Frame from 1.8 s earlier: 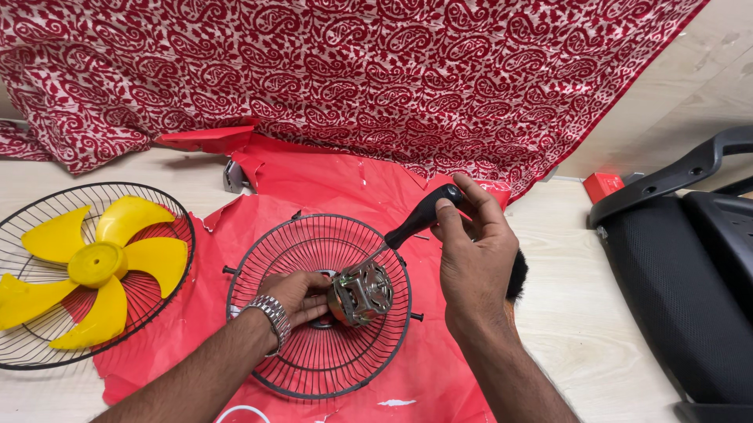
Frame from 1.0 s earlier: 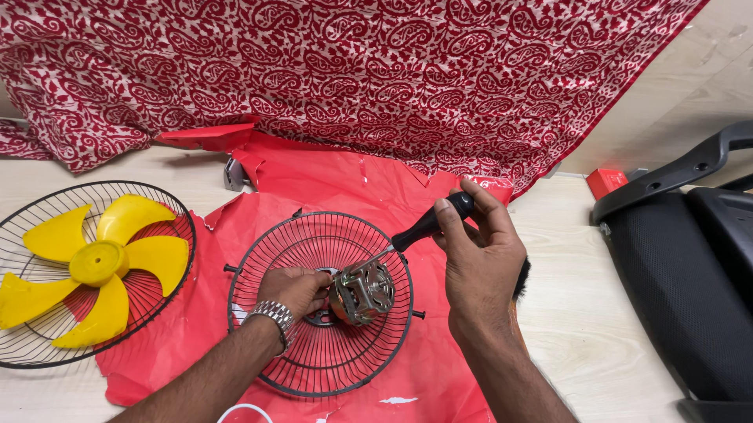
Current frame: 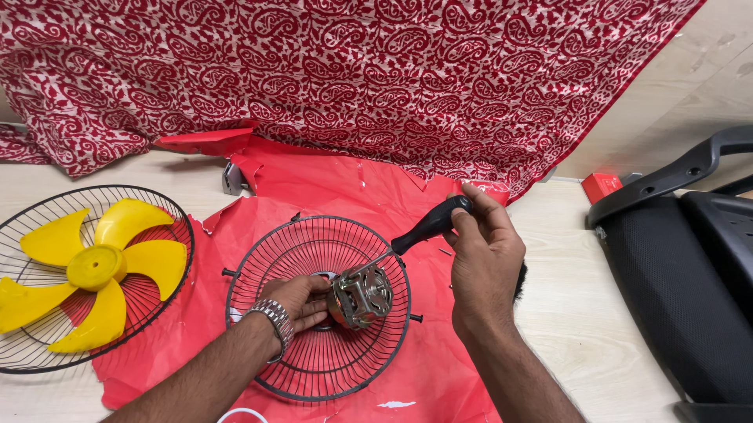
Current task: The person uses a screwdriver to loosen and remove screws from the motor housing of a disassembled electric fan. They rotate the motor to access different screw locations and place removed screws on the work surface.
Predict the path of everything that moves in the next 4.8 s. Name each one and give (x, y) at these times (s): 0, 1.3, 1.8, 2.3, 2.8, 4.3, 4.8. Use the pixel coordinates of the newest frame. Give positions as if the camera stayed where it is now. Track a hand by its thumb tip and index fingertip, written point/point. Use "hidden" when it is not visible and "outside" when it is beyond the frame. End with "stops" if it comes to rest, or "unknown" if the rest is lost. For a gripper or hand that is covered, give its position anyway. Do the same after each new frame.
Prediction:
left hand: (325, 283)/(326, 284) (322, 281)/(324, 286) (330, 266)/(328, 257) (354, 270)/(355, 267) (339, 284)/(339, 278) (337, 275)/(338, 276) (339, 276)/(338, 275)

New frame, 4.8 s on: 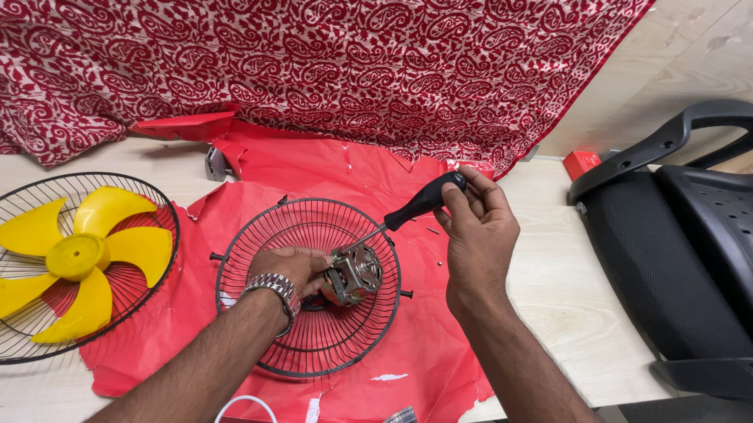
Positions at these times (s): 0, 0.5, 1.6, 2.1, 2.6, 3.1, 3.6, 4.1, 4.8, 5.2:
black-handled screwdriver: (400, 216) (403, 216) (403, 219) (400, 219) (409, 213) (430, 219) (427, 239) (443, 260) (395, 249) (402, 251)
metal fan motor: (352, 275) (352, 274) (352, 276) (354, 277) (355, 278) (353, 281) (294, 283) stops
long thin screw: hidden hidden hidden hidden hidden hidden (333, 257) (343, 234) (356, 206) (401, 217)
left hand: (326, 259)/(326, 258) (325, 257)/(325, 259) (326, 260)/(323, 258) (328, 252)/(340, 251) (339, 250)/(339, 248) (328, 253)/(333, 245) (335, 237)/(329, 245) (372, 222)/(377, 213) (342, 221)/(345, 223) (351, 219)/(349, 217)
right hand: (448, 184)/(459, 167) (450, 184)/(462, 171) (445, 191)/(459, 174) (441, 193)/(455, 171) (461, 187)/(473, 165) (483, 190)/(492, 177) (475, 212)/(470, 219) (478, 212)/(468, 217) (410, 191)/(405, 195) (428, 192)/(411, 201)

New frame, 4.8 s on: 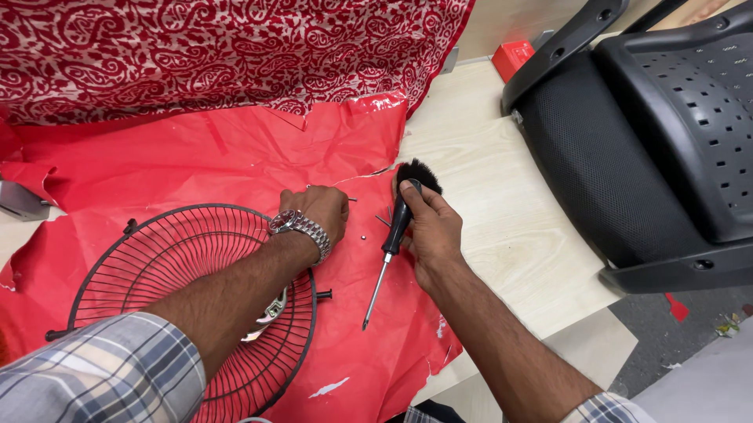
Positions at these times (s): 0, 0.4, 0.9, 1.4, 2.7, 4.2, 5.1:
black-handled screwdriver: (391, 247) (398, 248) (397, 271) (334, 241) (364, 241) (450, 294) (439, 255)
metal fan motor: (261, 308) (261, 308) (261, 308) (308, 277) (331, 280) (373, 275) (377, 262)
long thin screw: (351, 200) (401, 214) stops
long thin screw: hidden hidden hidden hidden hidden (416, 241) (405, 221)
left hand: (335, 217)/(339, 219) (344, 215)/(342, 213) (266, 248)/(263, 252) (303, 268)/(303, 267) (337, 255)/(322, 266) (368, 258)/(351, 259) (370, 264)/(351, 261)
right hand: (405, 185)/(400, 189) (424, 185)/(406, 195) (370, 203)/(374, 217) (321, 257)/(330, 251) (347, 250)/(351, 248) (428, 245)/(426, 249) (416, 225)/(422, 230)

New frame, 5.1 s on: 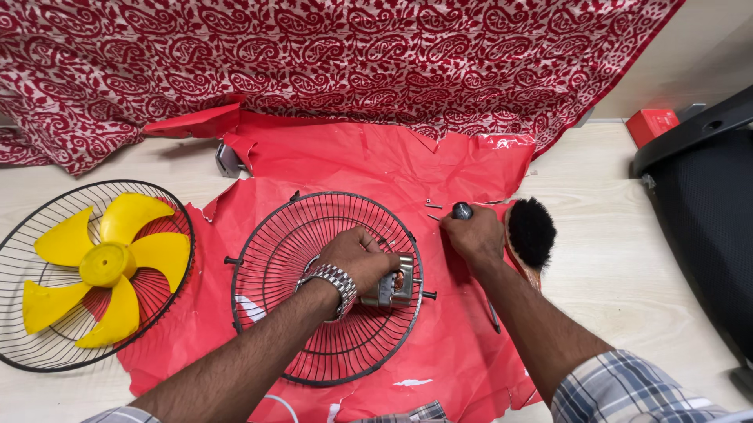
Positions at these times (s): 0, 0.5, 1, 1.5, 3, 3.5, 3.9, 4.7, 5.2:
black-handled screwdriver: (473, 253) (455, 316) (412, 287) (393, 296) (427, 252) (443, 244) (445, 241) (449, 248) (446, 248)
metal fan motor: (389, 280) (390, 290) (368, 303) (353, 303) (361, 263) stops
long thin screw: (434, 217) (421, 233) stops
left hand: (395, 264)/(375, 261) (405, 268)/(369, 273) (359, 300)/(362, 297) (351, 279)/(351, 292) (349, 275)/(330, 265) (343, 277)/(337, 265) stops
right hand: (447, 219)/(455, 225) (409, 259)/(414, 275) (371, 294)/(387, 298) (367, 316)/(371, 275) (444, 209)/(465, 170) (487, 221)/(527, 210) (487, 220)/(523, 215) (492, 228)/(527, 228) (513, 224)/(522, 221)

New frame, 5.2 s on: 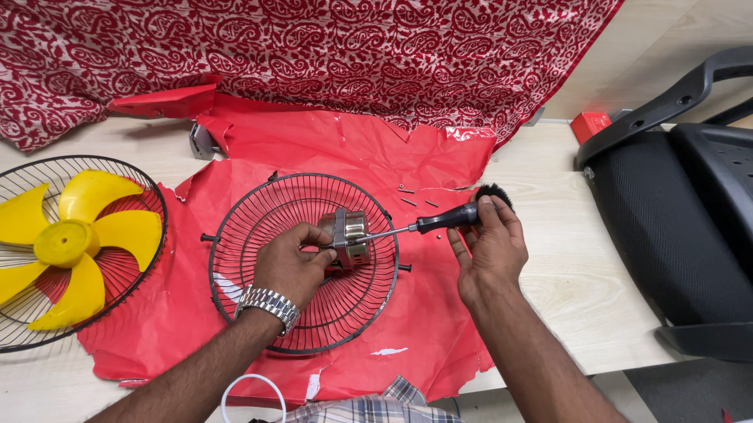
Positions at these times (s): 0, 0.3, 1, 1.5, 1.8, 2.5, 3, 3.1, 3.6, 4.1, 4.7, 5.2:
black-handled screwdriver: (425, 224) (418, 223) (421, 235) stops
left hand: (332, 253)/(327, 242) (321, 242)/(318, 231) (321, 245)/(318, 238) (317, 242)/(316, 236) (316, 240)/(313, 234) (313, 240)/(310, 234) (314, 241)/(311, 237) (316, 238)/(313, 235) (315, 237)/(313, 235) (316, 237)/(315, 236) (316, 238)/(314, 237) (317, 243)/(317, 237)
right hand: (485, 200)/(491, 200) (478, 207)/(477, 202) (480, 218)/(475, 214) (478, 221)/(470, 224) (476, 219)/(469, 225) (474, 215)/(468, 216) (474, 212)/(464, 216) (474, 216)/(466, 213) (472, 214)/(469, 213) (476, 218)/(467, 221) (469, 219)/(472, 213) (476, 215)/(471, 213)

